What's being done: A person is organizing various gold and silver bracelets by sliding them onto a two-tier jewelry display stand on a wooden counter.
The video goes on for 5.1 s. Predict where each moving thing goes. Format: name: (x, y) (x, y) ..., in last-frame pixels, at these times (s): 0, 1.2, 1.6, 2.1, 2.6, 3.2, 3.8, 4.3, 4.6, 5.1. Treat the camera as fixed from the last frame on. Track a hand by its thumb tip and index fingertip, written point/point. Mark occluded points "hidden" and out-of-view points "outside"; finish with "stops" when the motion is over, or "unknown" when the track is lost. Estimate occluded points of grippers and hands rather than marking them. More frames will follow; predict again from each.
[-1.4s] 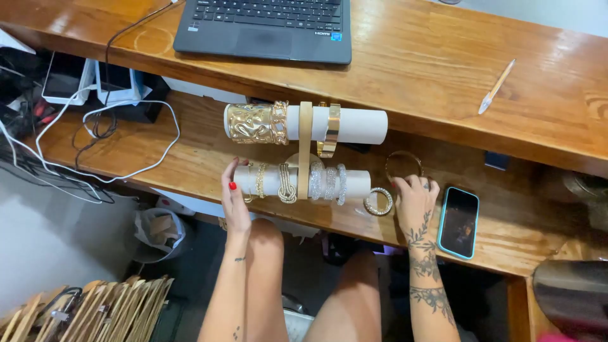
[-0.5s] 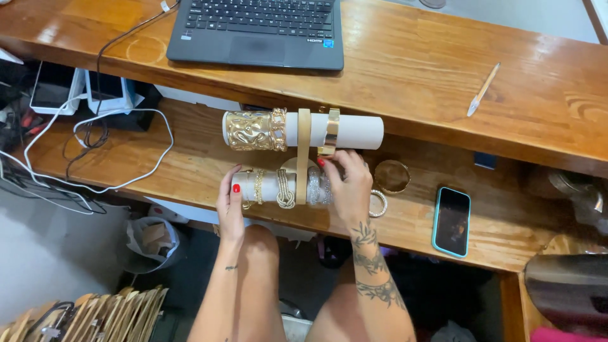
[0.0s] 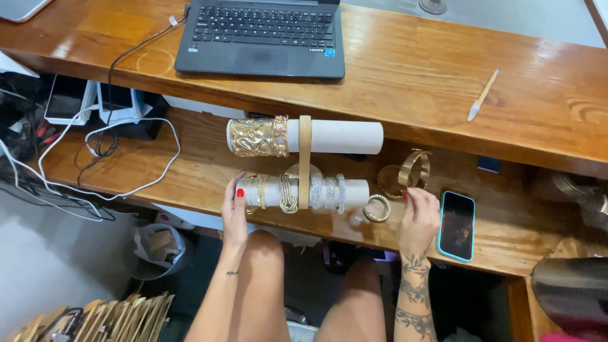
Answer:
wide embossed gold cuff: (253, 137) (253, 137) (253, 137) (241, 137) (211, 158) stops
gold chain-link bracelet: (280, 136) (280, 136) (280, 136) (280, 136) (280, 136) (280, 136) (247, 145) (209, 181) (215, 186) (203, 181)
left hand: (239, 189)/(242, 171) (236, 187)/(242, 170) (238, 172)/(204, 149) (249, 147)/(254, 112) (231, 164)/(197, 145) (250, 164)/(218, 116) (257, 157)/(256, 118) (223, 195)/(209, 167) (231, 195)/(206, 173) (197, 188)/(199, 173)
right hand: (410, 192)/(407, 191) (385, 200)/(382, 173) (367, 190)/(361, 172) stops

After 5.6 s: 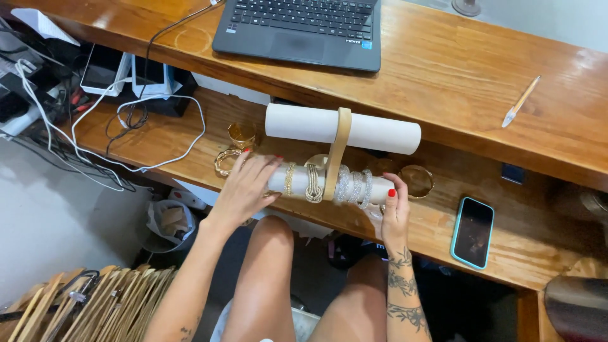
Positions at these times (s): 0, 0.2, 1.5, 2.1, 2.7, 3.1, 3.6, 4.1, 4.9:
thin gold knot bangle: (272, 179) (252, 175) (277, 152) stops
slim braided gold bracelet: (290, 180) (290, 180) (291, 179) (258, 175) stops
multi-strand gold knot cuff: (313, 182) (313, 182) (313, 182) (313, 182) (313, 182) (318, 183) (276, 183) (273, 193) (287, 190)
left hand: (278, 195)/(280, 161) (264, 191)/(253, 155) (291, 198)/(298, 166) (270, 189)/(255, 163) (265, 186)/(241, 165) (318, 203)/(324, 174) (285, 184)/(284, 166) (288, 197)/(272, 180) (280, 193)/(272, 180)
right hand: (393, 189)/(385, 173) (394, 189)/(386, 173) (394, 190)/(386, 175) (394, 189)/(387, 174) (395, 191)/(388, 175) (396, 191)/(390, 176) (394, 191)/(387, 174) (397, 192)/(390, 177) (393, 210)/(397, 196)

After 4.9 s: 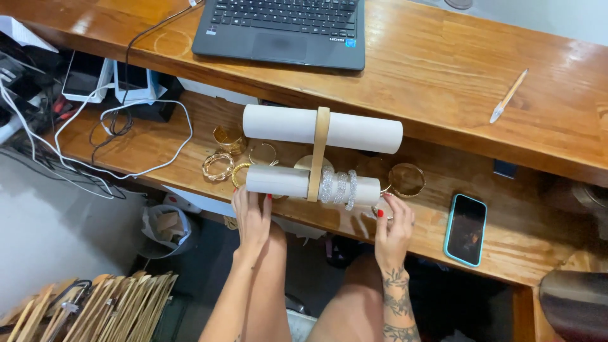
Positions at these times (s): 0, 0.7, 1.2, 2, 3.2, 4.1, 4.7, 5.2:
rhinestone-studded bracelet: (383, 209) (401, 208) (379, 185) (380, 191) (378, 189) stops
left hand: (268, 196)/(260, 183) (271, 213)/(270, 199) (255, 182)/(251, 162) (258, 182)/(255, 164) stops
right hand: (381, 210)/(386, 196) (405, 221)/(405, 217) (383, 199)/(383, 198) (374, 205)/(384, 198) (376, 202)/(392, 187) (389, 199)/(387, 179) (362, 204)/(381, 185) (371, 210)/(383, 186)

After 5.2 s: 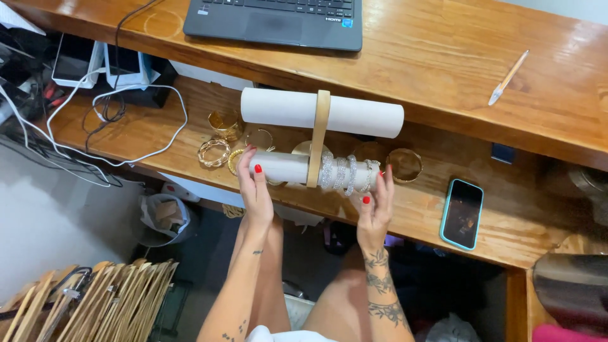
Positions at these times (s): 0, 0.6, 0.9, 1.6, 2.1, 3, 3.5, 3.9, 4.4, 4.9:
wide embossed gold cuff: (225, 124) (225, 124) (225, 124) (225, 124) (225, 124) (225, 124) (225, 124) (225, 124) (227, 109) (237, 105)
smooth flat gold bangle: (370, 153) (370, 153) (370, 153) (370, 153) (384, 148) (416, 137) (378, 121) stops
twisted gold bangle: (404, 165) (406, 167) (413, 171) (398, 138) (347, 121) stops
left hand: (255, 167)/(254, 149) (258, 167)/(244, 144) (258, 167)/(246, 144) (256, 168)/(246, 147) (255, 169)/(247, 148) (255, 169)/(246, 147) (256, 169)/(246, 148) (225, 154)/(225, 142) (229, 115)/(220, 119) (224, 109)/(218, 96)
right hand: (368, 194)/(380, 171) (395, 184)/(396, 179) (405, 192)/(404, 191) (396, 153)/(393, 153) (372, 147)/(365, 136) (417, 159)/(420, 156) (380, 140)/(379, 138) (399, 170)/(393, 162) (373, 179)/(379, 161) (363, 181)/(384, 158)

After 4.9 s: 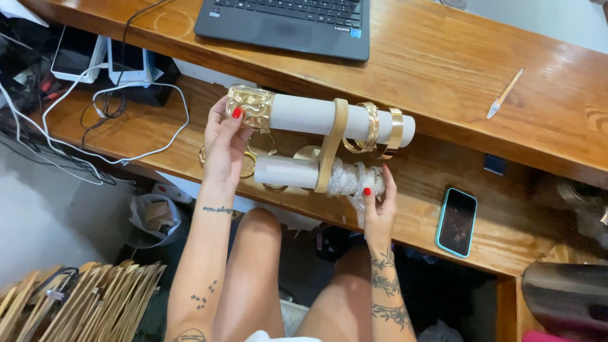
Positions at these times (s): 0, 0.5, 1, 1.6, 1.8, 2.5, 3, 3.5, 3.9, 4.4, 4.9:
wide embossed gold cuff: (250, 107) (307, 114) stops
gold chain-link bracelet: (203, 155) (203, 155) (216, 153) (219, 131) (238, 109) (253, 106) (270, 110) stops
slim braided gold bracelet: (246, 164) (246, 164) (246, 164) (246, 164) (246, 164) (246, 164) (246, 164) (246, 164) (244, 163) (252, 167) (261, 171)
left hand: (238, 110)/(231, 98) (301, 123)/(280, 105) (209, 151)/(212, 138) (206, 128)/(212, 129) (227, 104)/(231, 105) (278, 112)/(250, 94) (279, 121)/(263, 94) (230, 148)/(229, 134) (238, 166)/(236, 165) (248, 174)/(250, 174) (264, 182)/(249, 157)

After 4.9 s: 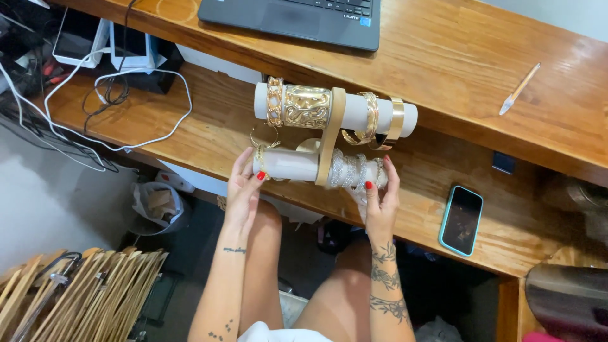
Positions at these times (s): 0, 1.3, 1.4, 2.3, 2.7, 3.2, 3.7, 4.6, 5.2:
thin gold knot bangle: (265, 135) (265, 135) (265, 135) (265, 135) (265, 135) (265, 135) (266, 136) (249, 152) (269, 161)
slim braided gold bracelet: (261, 162) (312, 166) stops
multi-strand gold knot cuff: (277, 178) (252, 173) (246, 169) (274, 157) (281, 166) (295, 167) stops
left hand: (265, 174)/(251, 148) (250, 170)/(251, 174) (238, 161)/(241, 167) (288, 152)/(279, 159) (294, 179)/(271, 145) (283, 183)/(286, 154) (264, 160)/(266, 141) (255, 162)/(250, 155) (269, 171)/(264, 153)

